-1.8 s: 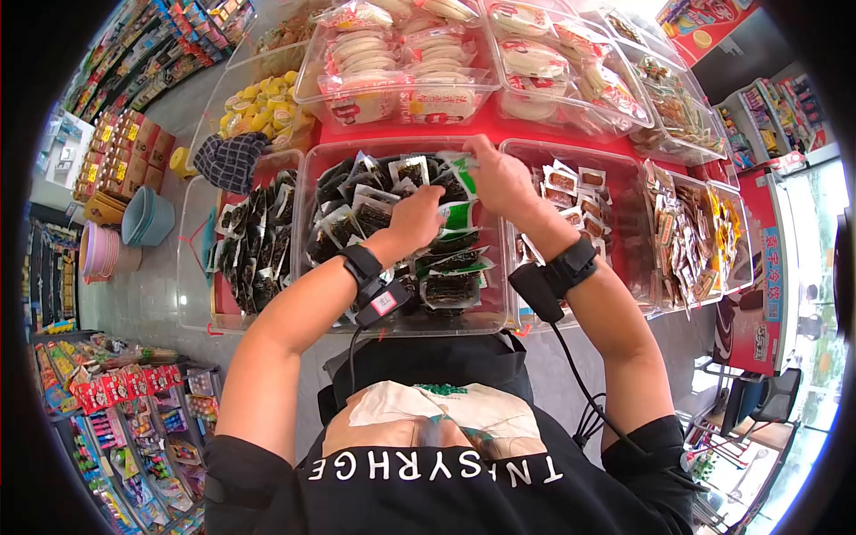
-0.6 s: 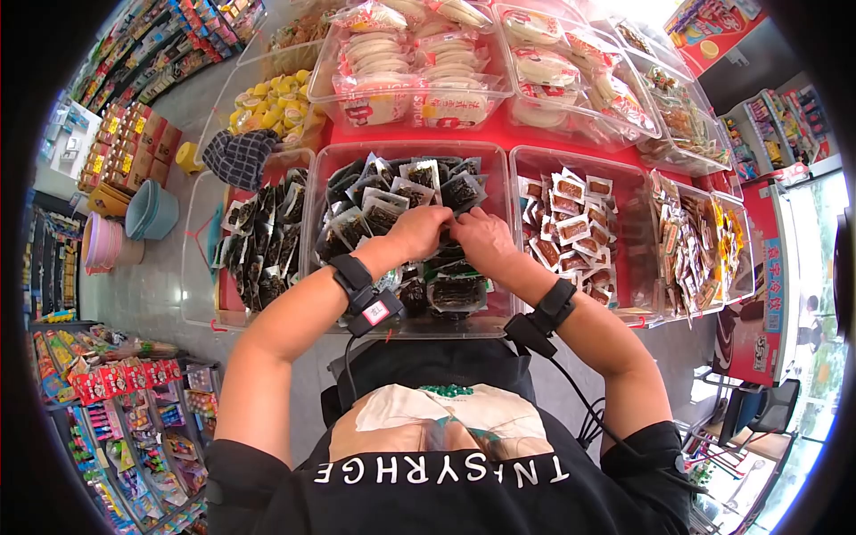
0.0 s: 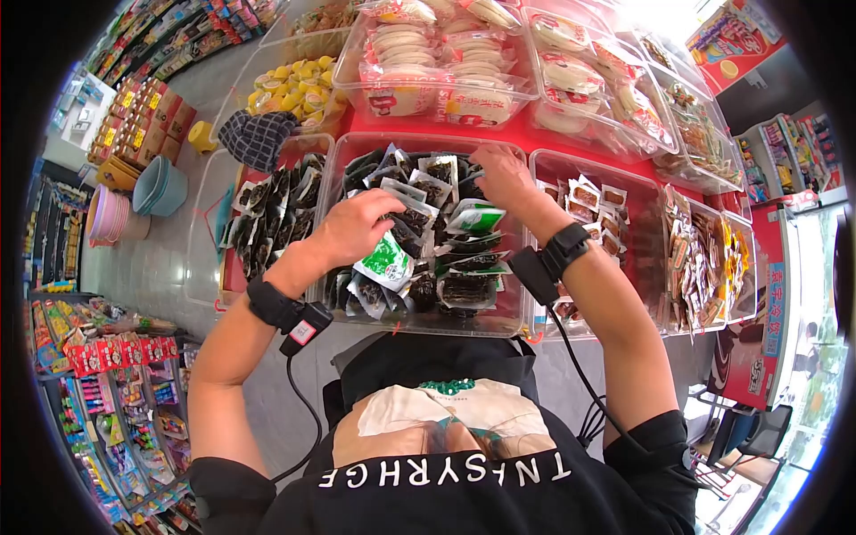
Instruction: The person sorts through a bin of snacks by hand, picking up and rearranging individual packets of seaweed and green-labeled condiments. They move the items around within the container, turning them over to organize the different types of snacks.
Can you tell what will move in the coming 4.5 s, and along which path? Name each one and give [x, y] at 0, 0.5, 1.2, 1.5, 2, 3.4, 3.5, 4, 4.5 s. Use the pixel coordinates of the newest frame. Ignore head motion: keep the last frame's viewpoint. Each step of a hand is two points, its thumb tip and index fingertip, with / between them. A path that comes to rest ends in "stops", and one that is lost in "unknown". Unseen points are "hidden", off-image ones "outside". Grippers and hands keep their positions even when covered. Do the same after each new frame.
white-edged dark seaweed packet: [471, 181] [469, 188] [483, 162] [466, 182] [468, 207] hidden hidden hidden hidden
left hand: [390, 225]/[401, 209] [448, 219]/[458, 195] [465, 236]/[485, 231] [459, 242]/[480, 232] [467, 206]/[470, 181] [477, 210]/[480, 201] [475, 208]/[479, 198] [471, 211]/[491, 193] [469, 232]/[477, 203]
right hand: [481, 180]/[475, 159] [483, 208]/[486, 179] [492, 164]/[488, 156] [481, 195]/[480, 174] [491, 216]/[479, 195] [510, 158]/[502, 151] [506, 159]/[502, 152] [494, 173]/[490, 160] [486, 209]/[481, 206]

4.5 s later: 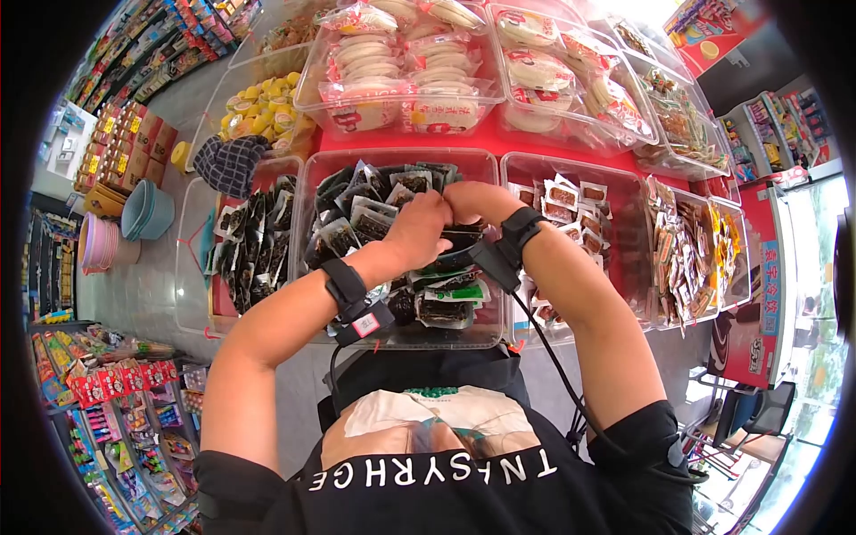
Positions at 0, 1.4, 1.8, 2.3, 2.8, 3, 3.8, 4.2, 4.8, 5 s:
dark seaweed packet: hidden hidden hidden hidden hidden [395, 174] [351, 158] [456, 158] [437, 199] hidden
left hand: [443, 244]/[448, 214] [439, 251]/[450, 236] [440, 249]/[451, 235] [440, 249]/[449, 235] [444, 250]/[460, 231] [449, 256]/[465, 240] [445, 239]/[460, 216] [438, 244]/[452, 221] stops
right hand: [460, 218]/[455, 215] [439, 199]/[444, 196] [434, 206]/[435, 194] [432, 208]/[430, 191] [408, 194]/[419, 184] [401, 190]/[412, 170] [356, 165]/[376, 169] [432, 153]/[435, 146] [434, 199]/[431, 186] [442, 208]/[435, 200]

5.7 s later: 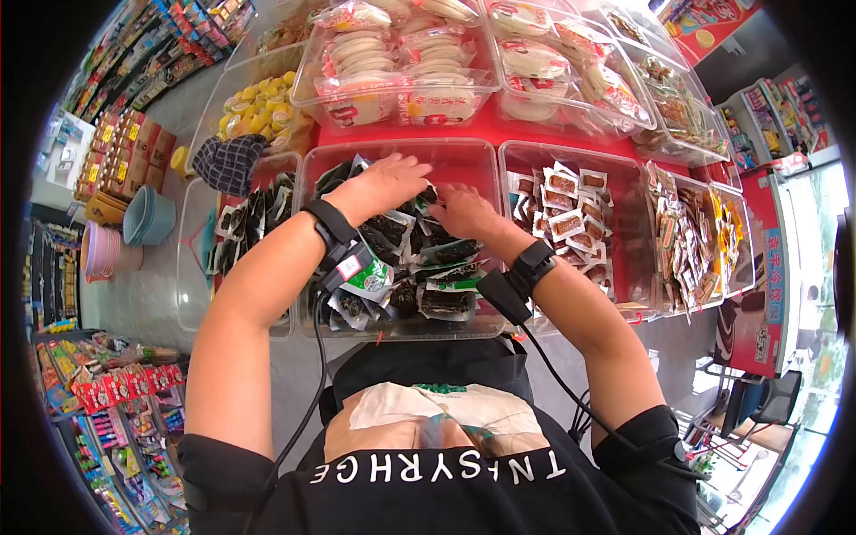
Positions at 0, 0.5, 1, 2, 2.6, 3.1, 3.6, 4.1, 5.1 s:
white-edged dark seaweed packet: hidden hidden hidden [396, 159] [374, 155] [419, 152] [443, 155] [433, 190] hidden
green-labeled seaweed packet: hidden hidden hidden hidden [379, 130] [425, 124] [428, 175] [382, 141] [377, 165]
left hand: [404, 191]/[418, 185] [404, 186]/[413, 181] [407, 185]/[413, 177] [376, 147]/[378, 142] [349, 146]/[349, 143] [398, 135]/[395, 136] [421, 145]/[418, 145] [372, 139]/[367, 139] [368, 163]/[363, 159]
right hand: [430, 212]/[442, 192] [454, 208]/[453, 205] [446, 246]/[437, 235] [437, 198]/[446, 178] [451, 194]/[447, 188] [452, 209]/[449, 194] [445, 173]/[460, 139] [448, 181]/[447, 174] [438, 196]/[435, 189]

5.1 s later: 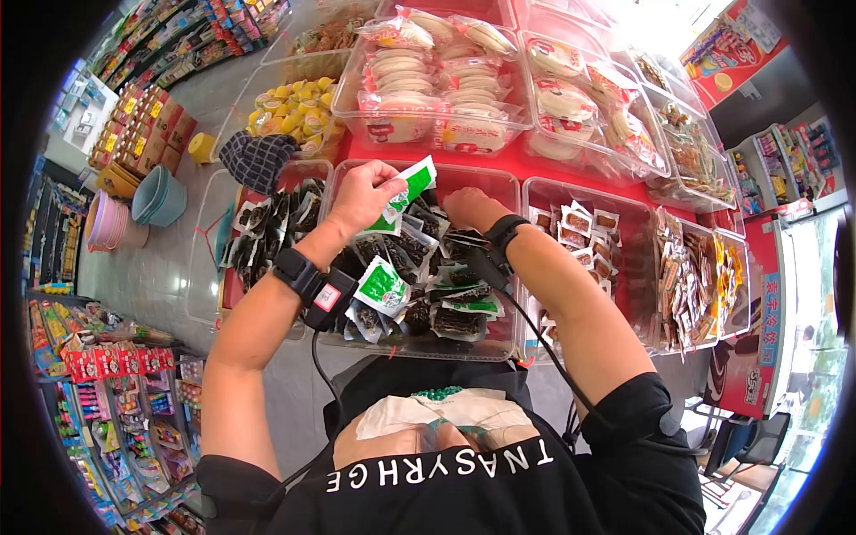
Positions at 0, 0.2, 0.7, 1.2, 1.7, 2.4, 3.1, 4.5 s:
green-labeled seaweed packet: [411, 186] [398, 188] [483, 196] [458, 202] hidden hidden hidden hidden
green-labeled seaweed packet: [381, 222] [381, 222] [378, 221] [375, 220] [372, 219] [473, 207] [448, 212] hidden
green-labeled seaweed packet: [383, 286] [383, 286] [383, 286] [383, 286] [383, 286] [381, 272] [442, 226] hidden
left hand: [403, 183]/[398, 179] [390, 185]/[390, 178] [469, 197]/[472, 190] [451, 206]/[468, 192] [357, 243]/[361, 215] [379, 274]/[371, 254] [439, 224]/[437, 209] [430, 215]/[438, 199]
right hand: [460, 222]/[457, 214] [466, 222]/[463, 217] [466, 228]/[462, 220] [478, 221]/[473, 202] [387, 211]/[399, 225] [495, 215]/[485, 199] [443, 235]/[445, 210] [413, 293]/[398, 270]

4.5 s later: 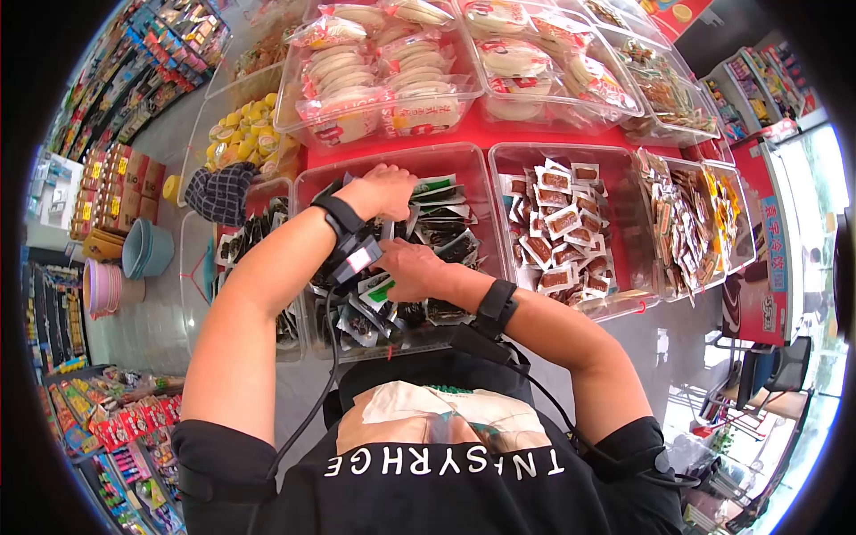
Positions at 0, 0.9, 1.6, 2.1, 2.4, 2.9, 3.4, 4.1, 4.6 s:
bunch of green-labeled packets: [380, 289] [443, 189] [472, 170] [467, 172] [468, 171] [467, 172] [464, 170] [459, 176] [381, 197]
green-labeled seaweed packet: hidden hidden [388, 243] [388, 243] [388, 243] [388, 243] [388, 243] [412, 286] [403, 302]
left hand: [399, 207]/[405, 188] [375, 280]/[371, 246] [404, 218]/[401, 189] [392, 222]/[405, 188] [397, 219]/[401, 196] [396, 224]/[403, 213] [389, 225]/[390, 222] [416, 282]/[409, 229] [407, 299]/[411, 239]
right hand: [398, 290]/[377, 270] [448, 201]/[450, 175] [478, 175]/[465, 159] [473, 179]/[463, 163] [473, 176]/[465, 161] [471, 180]/[466, 160] [465, 185]/[466, 165] [460, 187]/[464, 161] [386, 211]/[384, 180]

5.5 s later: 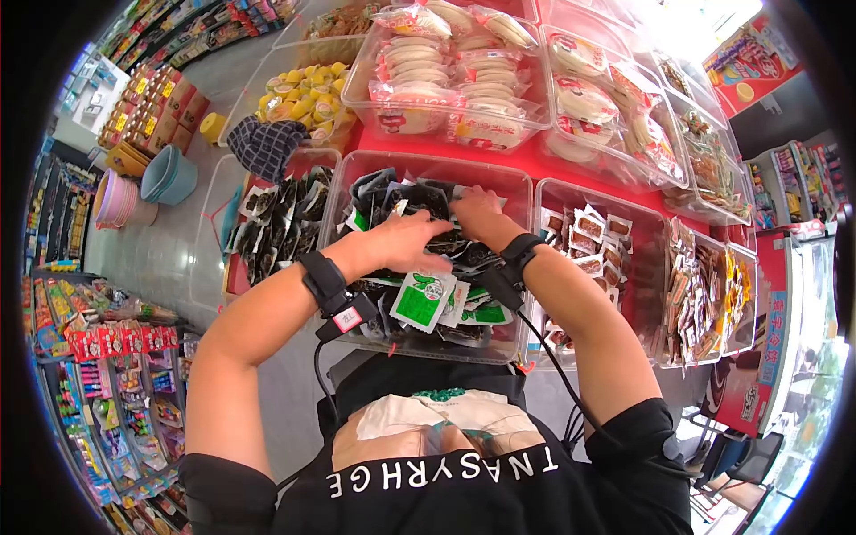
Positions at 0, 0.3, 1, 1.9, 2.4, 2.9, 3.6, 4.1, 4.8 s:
white-edged dark seaweed packet: hidden hidden hidden hidden hidden hidden [445, 200] [462, 193] [468, 201]
left hand: [439, 268]/[444, 228] [428, 228]/[442, 200] [439, 202]/[436, 200] [407, 244]/[415, 207] [415, 233]/[419, 209] [391, 279]/[399, 264] [398, 269]/[404, 241] [411, 244]/[413, 225] [414, 247]/[429, 221]
right hand: [468, 228]/[459, 213] [467, 226]/[458, 216] [489, 210]/[490, 203] [430, 250]/[427, 217] [420, 230]/[430, 202] [422, 238]/[422, 216] [438, 204]/[447, 191] [454, 184]/[454, 178] [473, 182]/[463, 186]

